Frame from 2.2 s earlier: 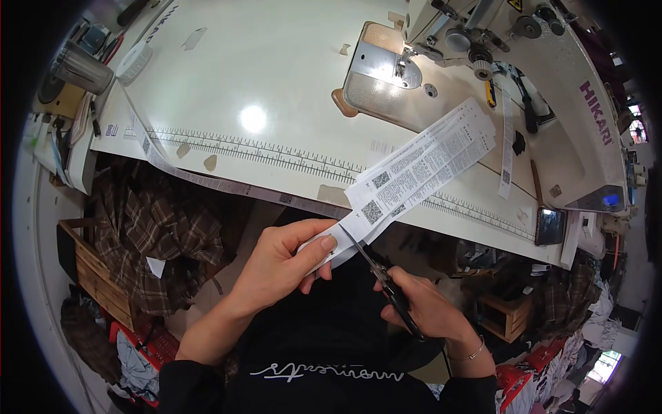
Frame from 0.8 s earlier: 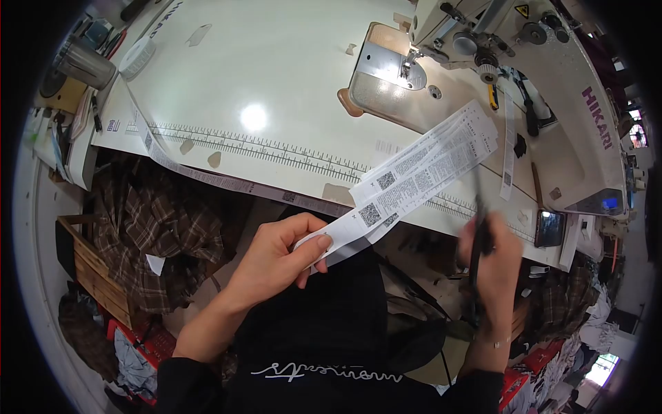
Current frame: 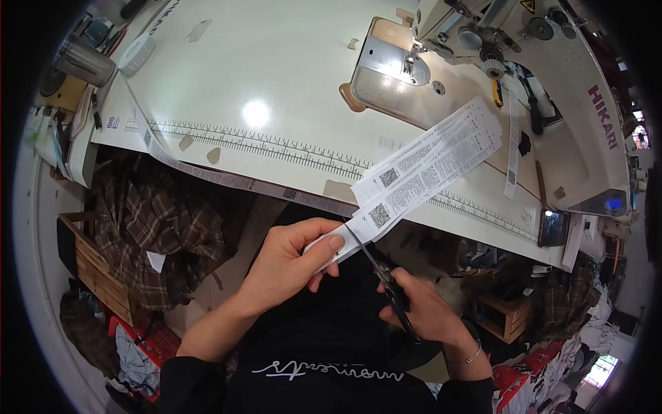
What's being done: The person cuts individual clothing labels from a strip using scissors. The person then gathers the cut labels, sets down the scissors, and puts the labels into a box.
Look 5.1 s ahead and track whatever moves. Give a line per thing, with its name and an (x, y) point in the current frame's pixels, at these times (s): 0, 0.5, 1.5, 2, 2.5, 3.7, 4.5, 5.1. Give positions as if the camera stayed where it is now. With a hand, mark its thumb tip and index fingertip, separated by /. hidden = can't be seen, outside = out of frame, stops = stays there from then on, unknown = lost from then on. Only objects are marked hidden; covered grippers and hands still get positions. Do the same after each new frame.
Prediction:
black-handled scissors: (387, 279) (393, 262) (393, 298) (385, 281) (404, 271) (389, 287) (397, 273) (507, 160)
long white label strip: (329, 246) (351, 287) (319, 245) (326, 248) (344, 280) (323, 249) (348, 286) (323, 254)
left hand: (341, 240)/(351, 232) (364, 289)/(366, 283) (328, 240)/(331, 244) (337, 245)/(348, 234) (350, 282)/(359, 275) (333, 244)/(344, 236) (355, 288)/(361, 281) (333, 253)/(334, 257)
right hand: (376, 313)/(387, 290) (375, 305)/(387, 287) (384, 333)/(396, 310) (379, 313)/(385, 294) (383, 306)/(397, 294) (378, 322)/(394, 300) (381, 310)/(390, 295) (504, 182)/(521, 170)

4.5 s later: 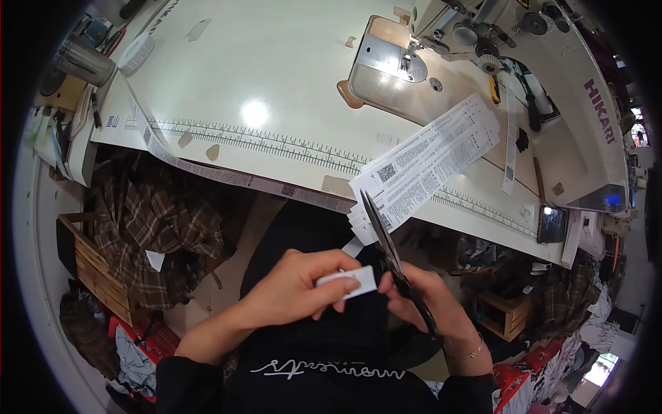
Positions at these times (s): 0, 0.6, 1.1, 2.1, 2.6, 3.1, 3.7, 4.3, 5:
black-handled scissors: (396, 269) (505, 156) (396, 294) (395, 262) (491, 156) (396, 297) (386, 284) (420, 253) (401, 296)
long white label strip: (346, 282) (322, 250) (325, 249) (354, 290) (317, 251) (321, 248) (329, 250) (347, 279) (314, 247)
left hand: (354, 284)/(360, 277) (332, 249)/(332, 253) (335, 244)/(342, 245) (364, 293)/(365, 286) (323, 251)/(326, 254) (332, 242)/(338, 245) (340, 247)/(349, 245) (348, 290)/(346, 285) (321, 239)/(326, 245)
right hand: (380, 306)/(389, 291) (502, 178)/(519, 166) (385, 330)/(401, 303) (380, 304)/(393, 290) (503, 171)/(514, 161) (383, 332)/(399, 306) (373, 317)/(394, 299) (409, 273)/(417, 264) (397, 330)/(410, 307)

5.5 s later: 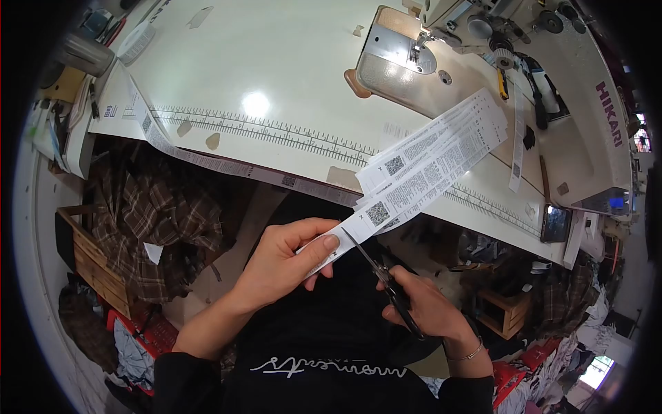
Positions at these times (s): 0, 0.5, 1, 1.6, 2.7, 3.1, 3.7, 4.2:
black-handled scissors: (387, 282) (383, 279) (396, 249) (465, 256) (397, 267) (462, 222) (491, 223) (397, 284)
long white label strip: (325, 244) (323, 245) (355, 282) (323, 244) (339, 272) (310, 212) (299, 210) (291, 205)
left hand: (337, 240)/(347, 229) (334, 239)/(346, 229) (358, 287)/(357, 285) (333, 239)/(336, 247) (348, 273)/(352, 274) (330, 290)/(328, 288) (339, 241)/(341, 246) (343, 248)/(348, 247)
right hand: (375, 316)/(393, 291) (374, 314)/(386, 295) (378, 286)/(391, 279) (449, 262)/(458, 254) (380, 313)/(393, 294) (442, 246)/(458, 240) (469, 231)/(488, 228) (386, 322)/(396, 294)

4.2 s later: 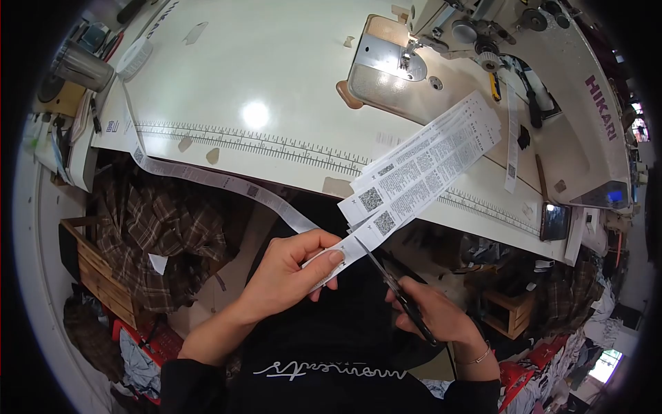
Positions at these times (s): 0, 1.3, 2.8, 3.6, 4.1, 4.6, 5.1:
black-handled scissors: (396, 289) (470, 196) (405, 288) (369, 267) (351, 284) (402, 305) (402, 298)
long white label strip: (290, 215) (251, 267) (248, 255) (203, 241) (182, 233) (199, 211) (213, 178)
left hand: (341, 255)/(346, 253) (338, 286)/(336, 285) (344, 260)/(360, 241) (326, 320)/(315, 312) (318, 318)/(312, 305) (124, 91)/(113, 91) (101, 57)/(106, 58)
right hand: (386, 326)/(396, 298) (471, 226)/(480, 214) (394, 323)/(402, 299) (342, 313)/(349, 299) (333, 318)/(343, 305) (372, 327)/(382, 317) (374, 324)/(387, 316)

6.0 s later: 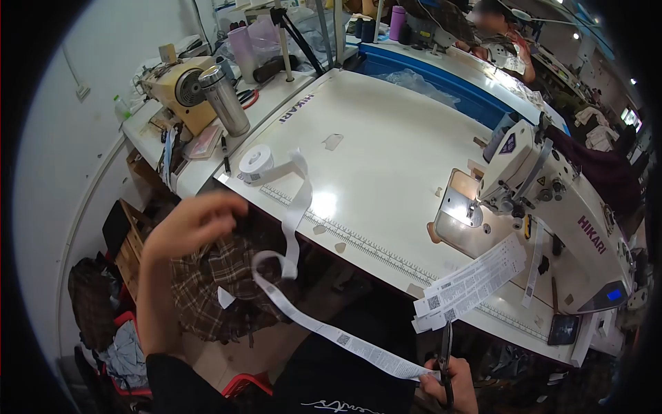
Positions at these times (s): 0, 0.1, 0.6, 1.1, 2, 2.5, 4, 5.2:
black-handled scissors: (446, 362) (442, 362) (435, 364) (435, 366) (432, 360) (432, 356) (424, 360) (420, 359)
long white label strip: (290, 308) (300, 288) (381, 313) (398, 315) (405, 329) (401, 317) (305, 307) (316, 297)
white label roll: (257, 162) (255, 162) (260, 157) (264, 158) (298, 167) (306, 168) (290, 183) (290, 183)
left hand: (228, 233)/(236, 205) (247, 183)/(244, 163) (256, 174)/(243, 154) (237, 130)/(240, 121) (288, 184)/(292, 169) (286, 134)/(288, 127) (241, 361)/(258, 360) (225, 205)/(229, 197)
right hand: (418, 375)/(425, 375) (416, 374)/(423, 374) (416, 372)/(422, 371) (415, 373)/(422, 372) (412, 373)/(419, 372) (412, 367)/(420, 365) (405, 377)/(413, 370) (400, 377)/(407, 370)

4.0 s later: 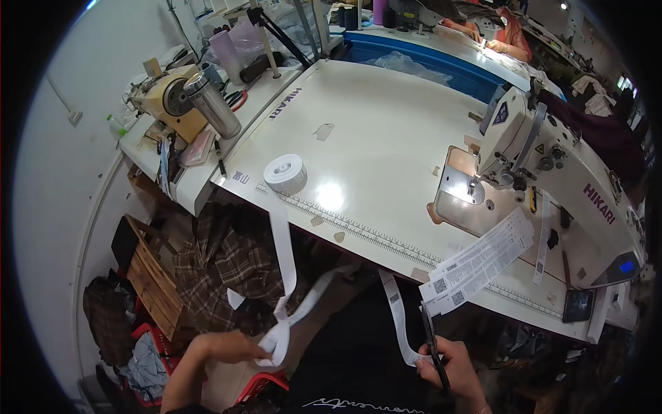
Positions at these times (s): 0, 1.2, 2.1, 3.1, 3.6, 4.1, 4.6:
black-handled scissors: (433, 347) (430, 346) (411, 342) (456, 348) (464, 376) (467, 385) (474, 378)
long white label strip: (310, 300) (319, 289) (375, 306) (395, 305) (439, 342) (458, 354) (464, 353)
pile of cut white labels: (480, 263) (480, 263) (480, 263) (480, 263) (509, 245) (504, 243) (504, 243)
left hand: (252, 359)/(270, 357) (221, 207)/(225, 199) (245, 176)/(240, 167) (202, 274)/(207, 257) (475, 303)/(496, 277) (534, 337)/(565, 320) (540, 318)/(556, 307)
right hand: (415, 365)/(423, 358) (409, 366)/(417, 358) (397, 353)/(404, 352) (433, 366)/(440, 357) (452, 383)/(462, 373) (465, 396)/(474, 381) (469, 390)/(475, 381)

